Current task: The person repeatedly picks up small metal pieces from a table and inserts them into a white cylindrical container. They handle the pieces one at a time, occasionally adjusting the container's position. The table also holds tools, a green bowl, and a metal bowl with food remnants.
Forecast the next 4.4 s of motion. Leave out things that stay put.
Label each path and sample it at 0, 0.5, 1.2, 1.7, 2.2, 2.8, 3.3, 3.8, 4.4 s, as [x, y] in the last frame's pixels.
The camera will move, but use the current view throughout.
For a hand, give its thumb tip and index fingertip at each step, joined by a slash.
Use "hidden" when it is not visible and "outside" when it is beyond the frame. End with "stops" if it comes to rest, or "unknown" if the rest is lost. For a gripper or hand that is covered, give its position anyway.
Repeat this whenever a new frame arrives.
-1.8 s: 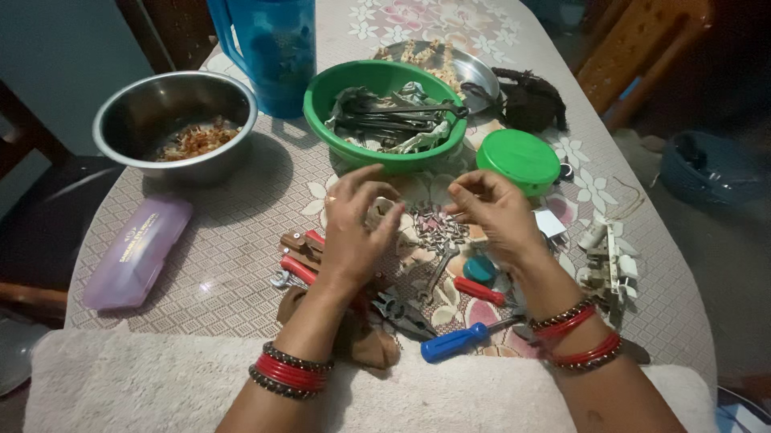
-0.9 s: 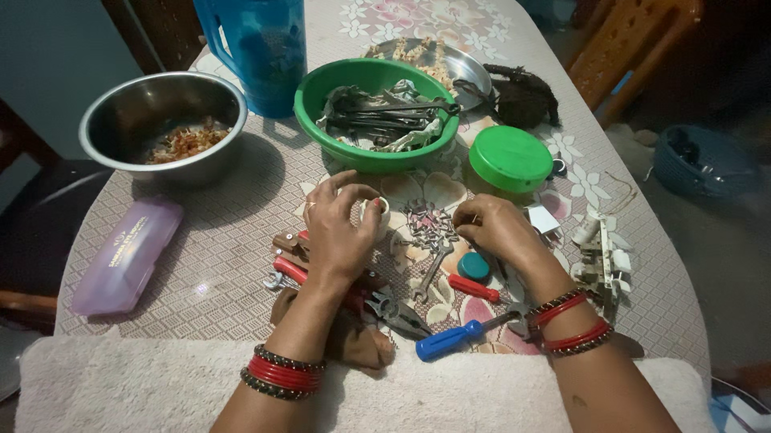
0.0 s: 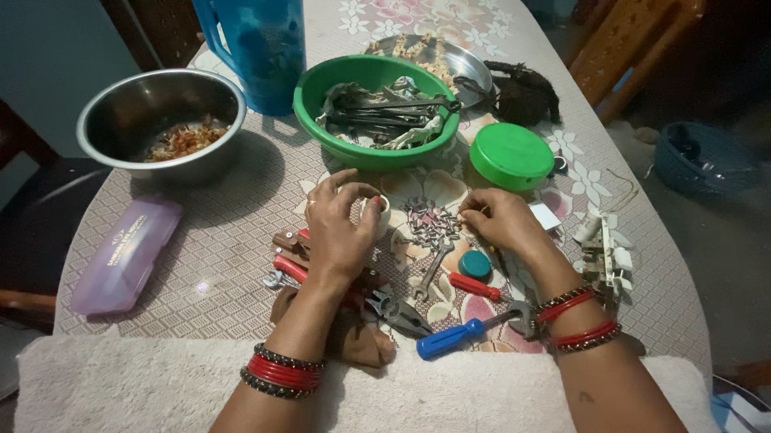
teal bottle cap: [475, 265] [475, 265] [475, 265] [475, 265] [475, 265] [475, 265] [475, 265] [475, 265] [497, 286]
right hand: [462, 215]/[462, 209] [461, 229]/[459, 220] [463, 232]/[458, 222] [472, 209]/[475, 205] [466, 216]/[466, 208] [460, 229]/[460, 220] [454, 225]/[456, 219] [445, 219]/[448, 219] [476, 261]/[479, 258]

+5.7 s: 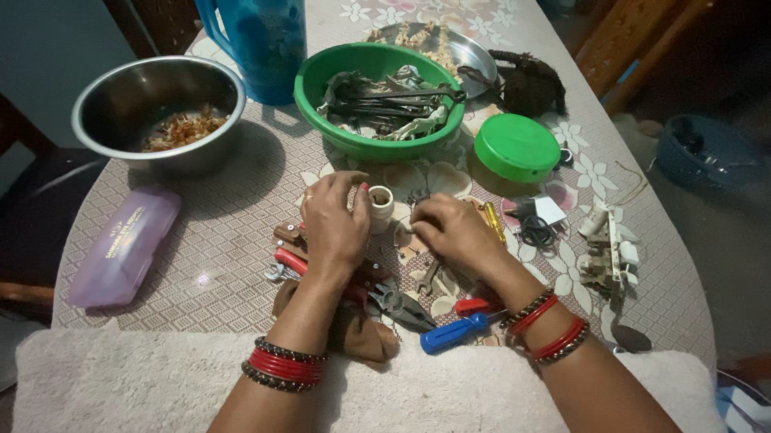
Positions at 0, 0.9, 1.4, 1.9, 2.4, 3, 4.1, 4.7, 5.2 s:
left hand: [363, 188]/[362, 178] [363, 185]/[362, 176] [413, 208]/[406, 195] [410, 205]/[401, 194] [409, 202]/[403, 191] [415, 207]/[409, 193] [398, 211]/[376, 174] [394, 215]/[376, 184] [395, 214]/[379, 180]
right hand: [418, 228]/[417, 222] [422, 205]/[419, 202] [427, 197]/[420, 190] [425, 199]/[417, 189] [427, 195]/[421, 186] [423, 200]/[417, 187] [445, 200]/[445, 189] [438, 213]/[442, 208] [446, 195]/[440, 193]

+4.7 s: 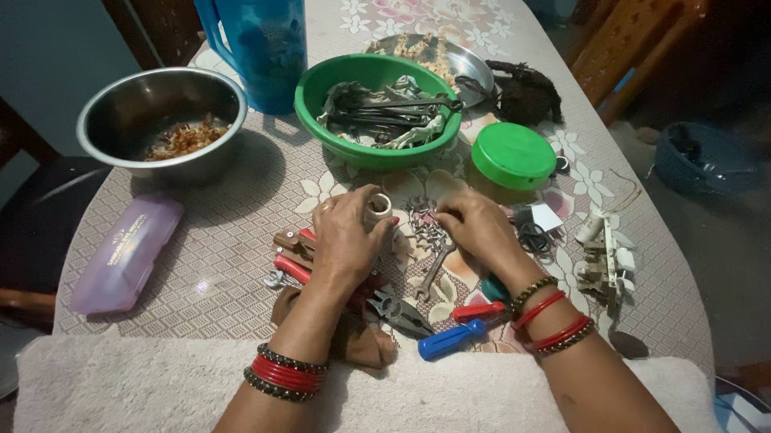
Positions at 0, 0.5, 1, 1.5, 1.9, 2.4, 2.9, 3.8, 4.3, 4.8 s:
small white plastic bottle: [378, 213] [379, 213] [377, 214] [376, 215] [376, 215] [377, 212] [379, 214] [404, 220] [369, 203] [367, 205]
small metal screw: hidden [438, 202] [416, 208] [389, 194] hidden hidden hidden hidden hidden hidden
left hand: [394, 223]/[377, 192] [396, 222]/[380, 189] [413, 223]/[407, 198] [384, 199]/[380, 191] [383, 206]/[376, 194] [391, 230]/[367, 200] [388, 230]/[372, 200] [410, 241]/[398, 200] [384, 222]/[359, 192] [386, 223]/[357, 193]
right hand: [438, 220]/[442, 216] [445, 203]/[440, 201] [427, 206]/[422, 206] [431, 201]/[436, 189] [433, 197]/[431, 189] [416, 254]/[416, 242] [418, 240]/[415, 232] [417, 211]/[416, 196] [416, 217]/[414, 208] [403, 251]/[400, 237]

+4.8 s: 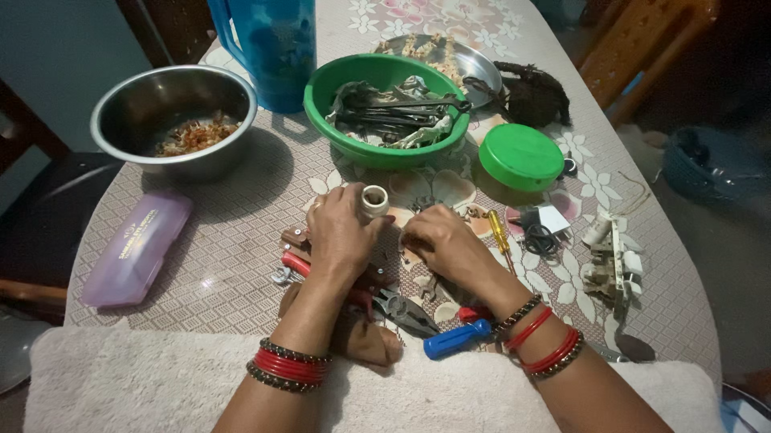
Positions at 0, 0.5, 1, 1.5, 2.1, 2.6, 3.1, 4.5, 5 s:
left hand: [392, 223]/[364, 192] [398, 210]/[366, 182] [375, 178]/[359, 158] [391, 242]/[384, 238] [388, 242]/[378, 242] [371, 189]/[364, 187] [430, 252]/[425, 244] [325, 176]/[325, 178] [339, 200]/[339, 194]
right hand: [409, 250]/[406, 236] [414, 246]/[415, 234] [417, 259]/[405, 242] [415, 244]/[415, 238] [424, 220]/[424, 208] [422, 220]/[422, 207] [438, 219]/[435, 203] [463, 205]/[465, 193] [477, 212]/[465, 198]

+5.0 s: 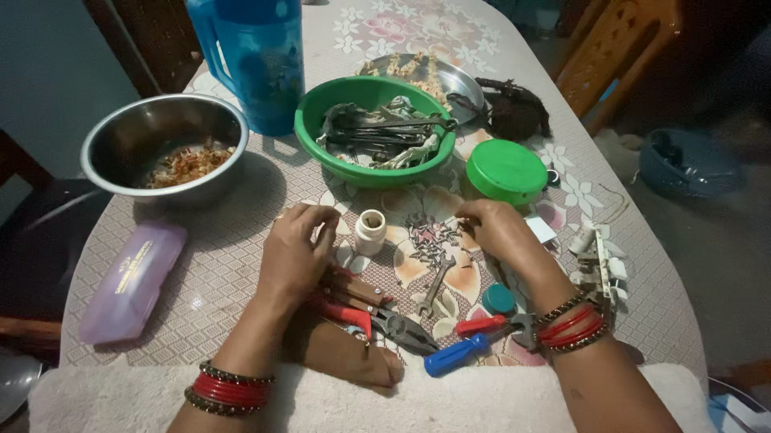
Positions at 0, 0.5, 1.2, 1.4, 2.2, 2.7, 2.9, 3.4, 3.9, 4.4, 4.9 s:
small white plastic bottle: [370, 231] [370, 231] [370, 231] [370, 231] [370, 231] [370, 231] [370, 235] [371, 232] [369, 233] [373, 231] [387, 248]
left hand: [335, 222]/[335, 217] [345, 231]/[347, 222] [359, 243]/[360, 216] [354, 241]/[355, 216] [353, 240]/[353, 223] [356, 241]/[361, 213] [363, 238]/[368, 207] [373, 243]/[365, 212] [370, 246]/[364, 213] [384, 243]/[367, 207] [395, 269]/[384, 224]
right hand: [470, 227]/[458, 214] [456, 237]/[454, 226] [385, 221]/[382, 207] [408, 215]/[402, 205] [407, 260]/[408, 256] [403, 267]/[401, 254] [410, 243]/[411, 233] [401, 253]/[394, 239] [415, 241]/[414, 237] [412, 211]/[411, 205] [412, 224]/[409, 211]

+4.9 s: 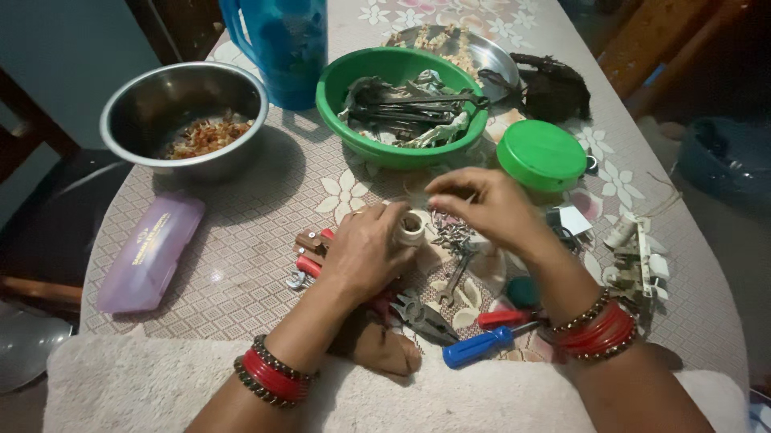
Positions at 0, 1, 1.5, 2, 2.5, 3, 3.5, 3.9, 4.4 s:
left hand: [414, 252]/[405, 204] [412, 225]/[399, 200] [421, 252]/[407, 203] stops
right hand: [435, 205]/[432, 191] [467, 209]/[473, 201] [478, 197]/[475, 190] [450, 217]/[450, 211] [439, 225]/[441, 219] [444, 207]/[444, 210] [435, 202]/[428, 200] [472, 210]/[469, 204] [467, 214]/[468, 207]

